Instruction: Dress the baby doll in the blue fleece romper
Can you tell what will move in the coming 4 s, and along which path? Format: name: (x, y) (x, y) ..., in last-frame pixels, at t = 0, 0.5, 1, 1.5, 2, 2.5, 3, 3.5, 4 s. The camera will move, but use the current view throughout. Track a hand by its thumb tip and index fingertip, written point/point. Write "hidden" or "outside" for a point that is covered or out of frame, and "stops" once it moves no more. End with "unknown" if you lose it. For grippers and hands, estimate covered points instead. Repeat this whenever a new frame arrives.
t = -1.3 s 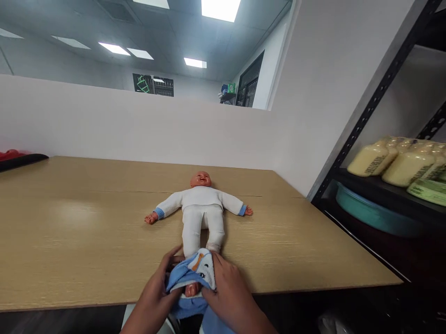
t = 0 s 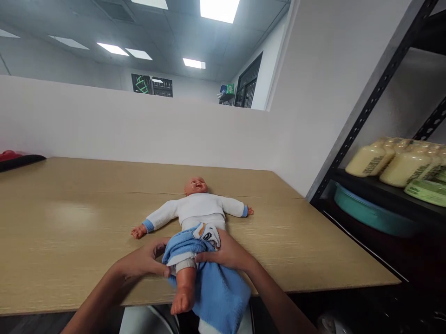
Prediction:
blue fleece romper: (206, 272) (200, 268) (202, 279) (212, 291) (209, 291) (212, 278) (224, 282) (223, 292) (211, 260)
left hand: (176, 273)/(187, 250) (178, 234)/(184, 233) (198, 250)/(202, 230) (208, 275)/(212, 262) (207, 290)/(211, 267) (215, 279)/(215, 266) (213, 285)/(219, 273) (212, 293)/(217, 271) (202, 268)/(211, 246)
right hand: (195, 257)/(190, 234) (222, 258)/(219, 239) (214, 299)/(210, 274) (220, 317)/(208, 286) (219, 281)/(210, 275) (221, 269)/(214, 257) (224, 299)/(236, 264) (223, 311)/(237, 278) (216, 267)/(215, 248)

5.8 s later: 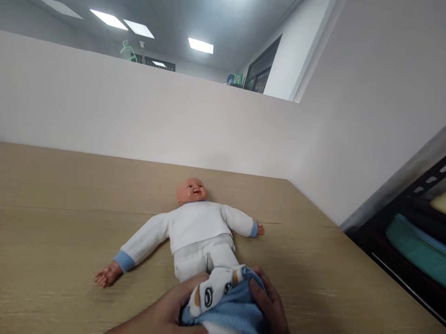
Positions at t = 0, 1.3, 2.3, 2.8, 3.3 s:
blue fleece romper: (226, 304) (194, 282) (198, 273) (195, 279) (206, 287)
left hand: outside/(227, 286) (179, 243)/(180, 238) (165, 274)/(176, 249) (171, 258)/(185, 244) (168, 272)/(175, 246)
right hand: (252, 276)/(245, 286) (212, 238)/(211, 230) (228, 256)/(222, 244) (226, 247)/(218, 237) (237, 243)/(227, 235)

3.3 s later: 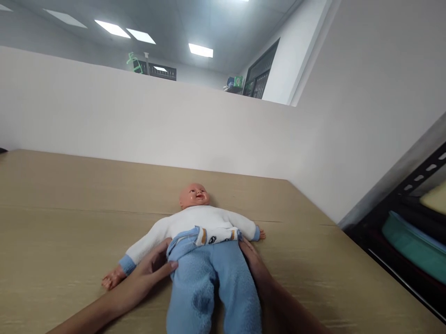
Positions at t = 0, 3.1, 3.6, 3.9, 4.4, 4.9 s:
baby doll in white top: (205, 241) (207, 237) (205, 237) (202, 235) (188, 241) (188, 241)
blue fleece romper: (212, 276) (209, 264) (209, 264) (205, 262) (187, 267) (184, 268)
left hand: (179, 262)/(183, 241) (177, 243)/(184, 245) (165, 236)/(184, 234) (160, 229)/(179, 223) (156, 224)/(159, 224) (151, 231)/(153, 228)
right hand: (239, 237)/(230, 232) (244, 243)/(251, 259) (240, 241)/(233, 245) (236, 243)/(228, 237) (231, 254)/(230, 242) (160, 207)/(155, 201)

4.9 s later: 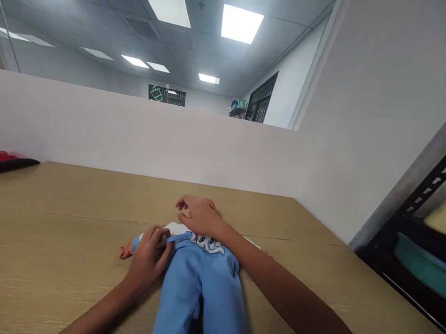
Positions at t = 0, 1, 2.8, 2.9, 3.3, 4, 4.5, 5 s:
left hand: (172, 241)/(173, 238) (162, 240)/(158, 246) unknown
right hand: (180, 219)/(175, 213) (181, 239)/(172, 232) (181, 228)/(189, 228) (184, 229)/(193, 231) (194, 230)/(199, 228) (249, 260)/(244, 249) (261, 253)/(262, 234) (250, 247)/(260, 228)

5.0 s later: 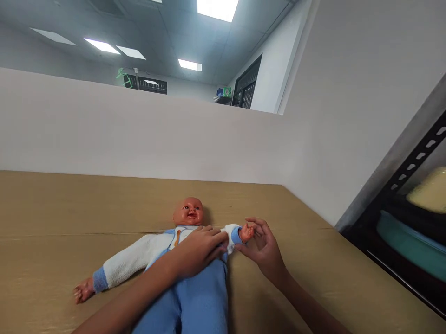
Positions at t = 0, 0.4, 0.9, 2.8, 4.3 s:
baby doll in white top: (188, 262) (190, 263) (192, 267) (188, 266) (194, 252)
left hand: (225, 250)/(225, 251) (230, 241)/(228, 245) (229, 234)/(227, 236) (212, 227)/(213, 232) (165, 261)/(164, 267)
right hand: (237, 246)/(247, 223) (227, 264)/(223, 237) (220, 250)/(219, 246) unknown

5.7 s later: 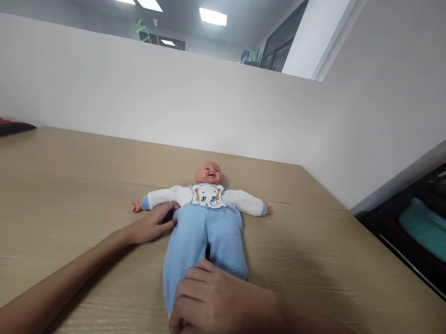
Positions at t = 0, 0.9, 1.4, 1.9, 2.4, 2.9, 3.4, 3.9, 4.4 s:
baby doll in white top: (207, 210) (207, 210) (208, 210) (212, 210) (218, 208) (216, 208) (215, 207) (213, 207) (204, 210)
blue fleece romper: (207, 237) (212, 227) (212, 227) (212, 227) (212, 227) (212, 227) (212, 227) (212, 227) (195, 222)
left hand: (178, 219)/(179, 217) (176, 215)/(176, 217) (167, 203)/(166, 200) (165, 203)/(160, 192) (162, 203)/(160, 196) (165, 208)/(159, 202) (164, 210)/(165, 217) (164, 203)/(165, 207) (167, 202)/(170, 196)
right hand: outside/(180, 325) (239, 227)/(237, 227) (248, 214)/(250, 198) (256, 211)/(256, 201) (259, 212)/(260, 200) (258, 213)/(260, 202) (250, 214)/(253, 212) (247, 212)/(249, 220) (241, 217)/(244, 227)

